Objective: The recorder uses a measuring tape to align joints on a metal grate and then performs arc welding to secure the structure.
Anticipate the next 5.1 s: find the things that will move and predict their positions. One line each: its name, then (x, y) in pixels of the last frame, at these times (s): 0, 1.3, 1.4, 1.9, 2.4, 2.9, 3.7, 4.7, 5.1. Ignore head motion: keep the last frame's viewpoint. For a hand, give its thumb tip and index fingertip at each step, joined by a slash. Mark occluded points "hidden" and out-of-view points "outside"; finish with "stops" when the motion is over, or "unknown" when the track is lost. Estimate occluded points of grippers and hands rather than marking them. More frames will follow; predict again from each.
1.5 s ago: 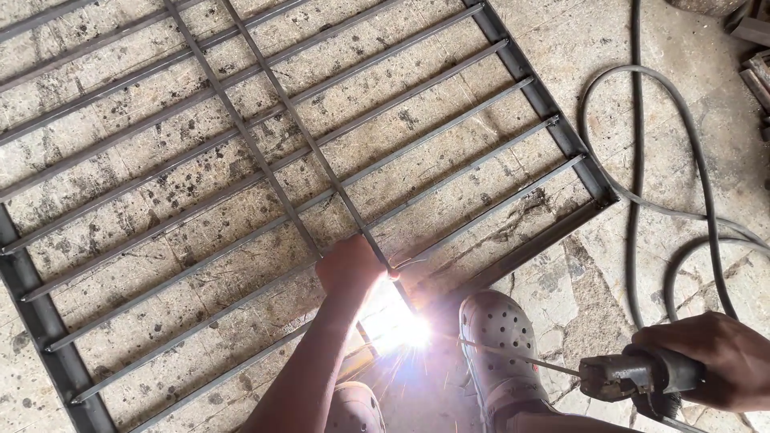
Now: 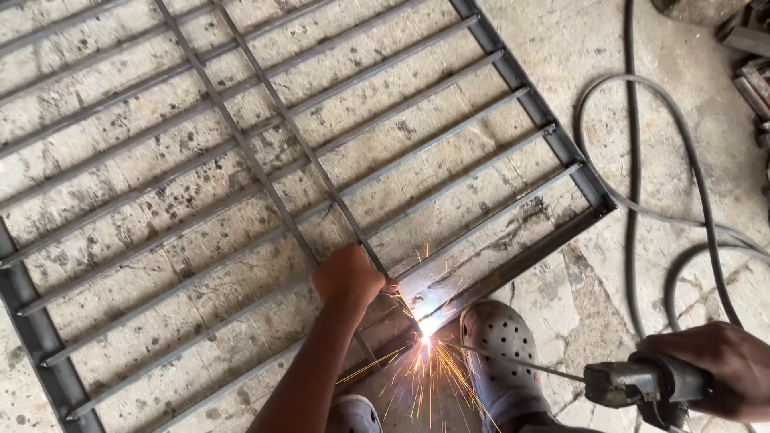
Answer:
welding electrode holder with rod: (644, 382) (591, 390) (586, 392) (587, 389) (591, 395) (583, 391) (587, 403) (583, 396) (586, 378)
left hand: (397, 289)/(361, 279) (322, 273)/(307, 277) (322, 273)/(307, 278) (320, 273)/(308, 277) (316, 270)/(303, 281) (320, 269)/(303, 277) (313, 269)/(302, 280) (319, 272)/(301, 278) (299, 260)/(297, 279)
right hand: (659, 398)/(634, 365) (603, 393)/(579, 368) (602, 398)/(576, 371) (603, 393)/(579, 371) (605, 395)/(581, 366) (596, 400)/(574, 377) (600, 406)/(574, 378) (612, 418)/(571, 393) (601, 380)/(575, 357)

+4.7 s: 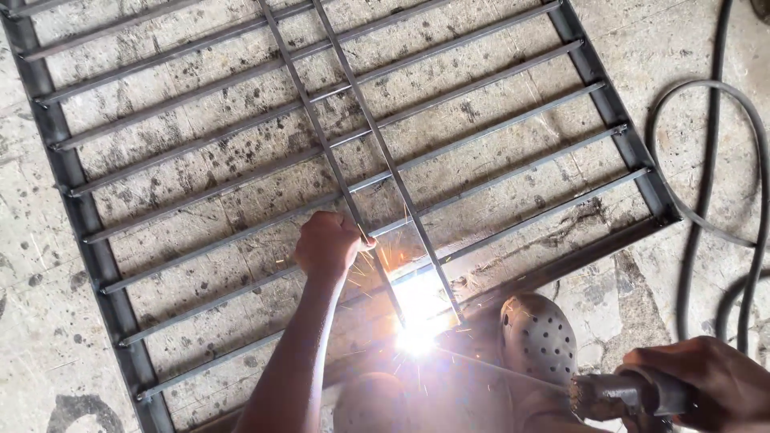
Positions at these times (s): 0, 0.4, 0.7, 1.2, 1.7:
welding electrode holder with rod: (629, 395) (627, 383) (621, 386) (616, 375) (665, 284)
left hand: (369, 234)/(352, 237) (352, 220)/(348, 237) (355, 223)/(350, 236) (364, 228)/(350, 233) (257, 324)/(248, 301)
right hand: (658, 421)/(617, 389) (643, 387)/(619, 360) (638, 384)/(618, 361) (636, 389)/(605, 359) (635, 317)/(668, 299)

